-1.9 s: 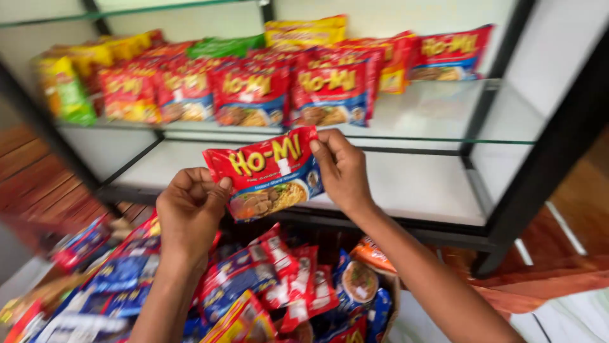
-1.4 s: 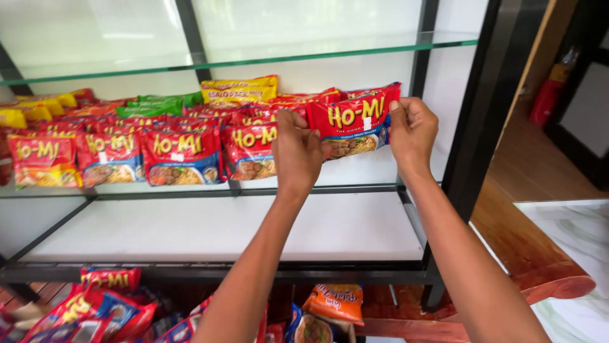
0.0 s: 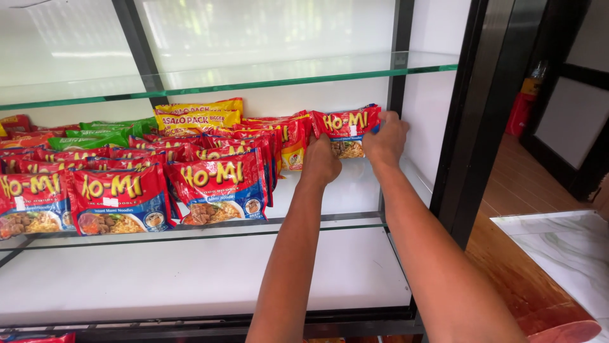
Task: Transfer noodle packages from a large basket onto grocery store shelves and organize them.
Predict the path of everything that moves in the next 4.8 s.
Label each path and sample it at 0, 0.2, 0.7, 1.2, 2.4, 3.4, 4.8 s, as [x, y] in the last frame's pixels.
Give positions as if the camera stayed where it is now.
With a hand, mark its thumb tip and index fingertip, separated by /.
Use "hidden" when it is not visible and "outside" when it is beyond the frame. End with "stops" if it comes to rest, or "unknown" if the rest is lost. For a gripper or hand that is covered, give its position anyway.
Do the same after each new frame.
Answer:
red and blue Ho-Mi noodle packet: [346, 131] [344, 133] [355, 118] stops
left hand: [331, 160]/[329, 145] [330, 161]/[328, 149] [328, 203]/[327, 193] outside outside outside outside
right hand: [371, 136]/[380, 119] [370, 134]/[375, 115] [344, 126]/[334, 113] outside outside outside outside

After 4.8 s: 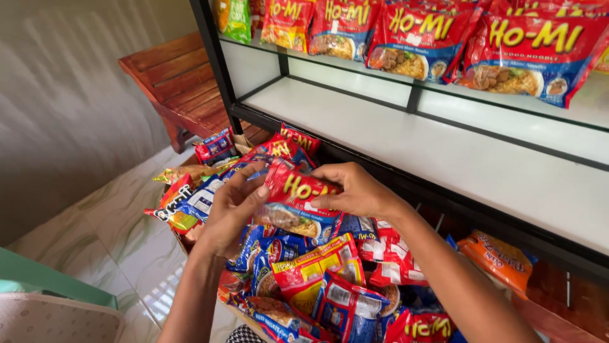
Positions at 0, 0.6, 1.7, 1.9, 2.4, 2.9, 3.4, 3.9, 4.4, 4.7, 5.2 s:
red and blue Ho-Mi noodle packet: [300, 202] [293, 195] [397, 139] [524, 89] outside outside outside outside outside outside outside
left hand: [272, 191]/[273, 173] [248, 180]/[256, 193] [362, 124]/[358, 128] [490, 84]/[483, 78] outside outside outside outside outside outside [473, 148]/[494, 96]
right hand: [311, 206]/[304, 187] [334, 160]/[335, 171] [485, 108]/[480, 122] outside outside outside outside outside outside outside [499, 109]/[487, 73]

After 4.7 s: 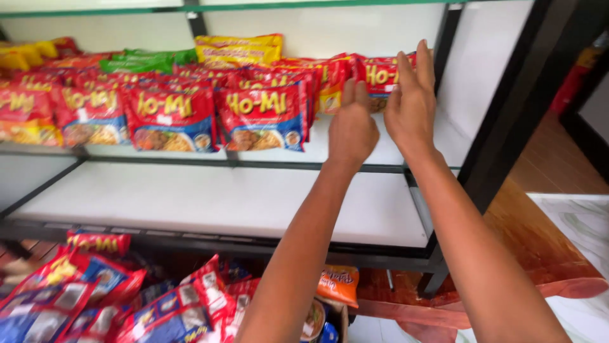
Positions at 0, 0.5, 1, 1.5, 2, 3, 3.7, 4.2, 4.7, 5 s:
red and blue Ho-Mi noodle packet: hidden hidden hidden outside outside outside outside outside outside [109, 314]
left hand: [369, 118]/[362, 91] [226, 228]/[217, 180] outside outside outside outside outside outside outside outside/[65, 326]
right hand: [401, 93]/[401, 58] [230, 187]/[195, 165] outside outside outside/[98, 322] [127, 289]/[130, 308] [136, 307]/[141, 304] [148, 314]/[149, 294] outside/[83, 322] [151, 296]/[149, 269]

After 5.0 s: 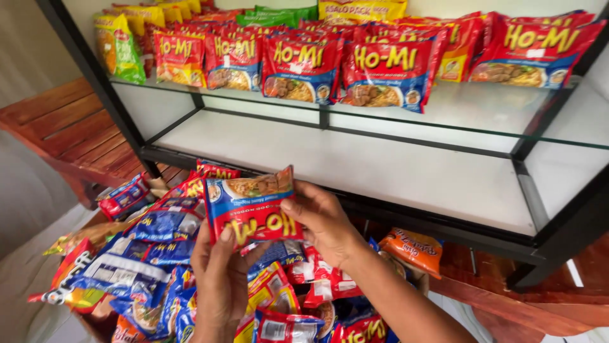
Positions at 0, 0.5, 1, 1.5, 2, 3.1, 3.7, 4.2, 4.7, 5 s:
red and blue Ho-Mi noodle packet: [253, 207] [400, 109] [534, 48] [490, 55] [487, 51] [511, 55] [491, 53] [487, 50] stops
left hand: [231, 230]/[225, 208] [353, 112]/[366, 108] [486, 47]/[477, 38] [478, 75]/[470, 61] [490, 76]/[466, 55] [496, 63]/[478, 41] [480, 74]/[460, 49] [487, 76]/[479, 74] [482, 79]/[483, 72] [373, 133]/[374, 111]
right hand: [285, 200]/[279, 183] [440, 116]/[442, 89] [565, 52]/[582, 35] [519, 59]/[546, 44] [511, 68]/[543, 41] [517, 30]/[503, 3] [506, 69]/[530, 37] [504, 77]/[529, 56] [501, 52]/[502, 53] [382, 105]/[376, 100]

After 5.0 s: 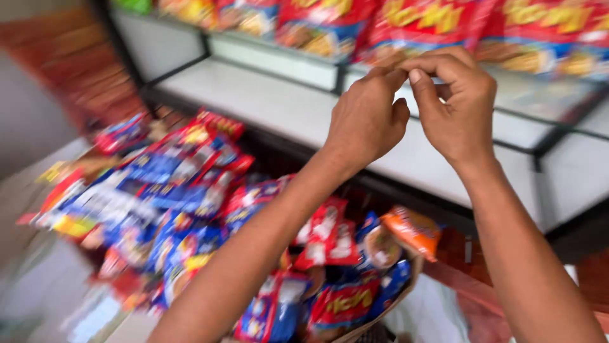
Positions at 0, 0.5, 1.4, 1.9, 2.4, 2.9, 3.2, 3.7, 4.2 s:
red and blue Ho-Mi noodle packet: hidden hidden [216, 186] [237, 191] [243, 193] [251, 181] [250, 187] [243, 202] [245, 213]
left hand: [393, 104]/[399, 80] [215, 231]/[217, 221] [181, 172]/[164, 155] [184, 171]/[193, 185] [177, 172]/[198, 186] [212, 201]/[187, 165] [209, 216]/[188, 179] [198, 215]/[201, 208] [198, 203]/[202, 198]
right hand: [411, 72]/[405, 66] [236, 219]/[225, 208] [247, 154]/[245, 149] [273, 146]/[279, 164] [282, 144]/[271, 158] [293, 147]/[287, 144] [289, 155]/[290, 140] [291, 184]/[285, 177] [282, 174]/[281, 167]

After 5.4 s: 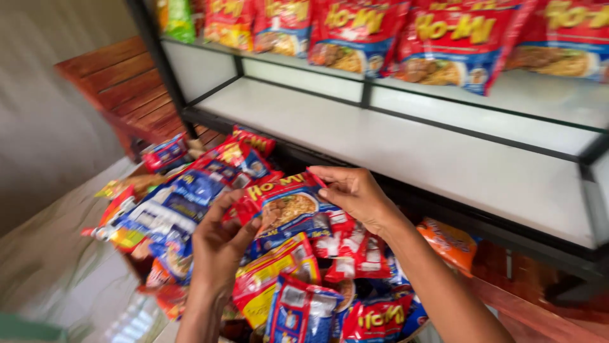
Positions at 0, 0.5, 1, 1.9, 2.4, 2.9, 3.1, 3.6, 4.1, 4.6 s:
red and blue Ho-Mi noodle packet: [284, 201] [478, 104] outside outside outside outside outside outside outside outside
left hand: [260, 222]/[247, 197] [424, 136]/[427, 105] outside outside outside outside outside outside outside outside
right hand: [322, 194]/[313, 170] [539, 113]/[538, 87] outside outside outside outside outside outside outside outside

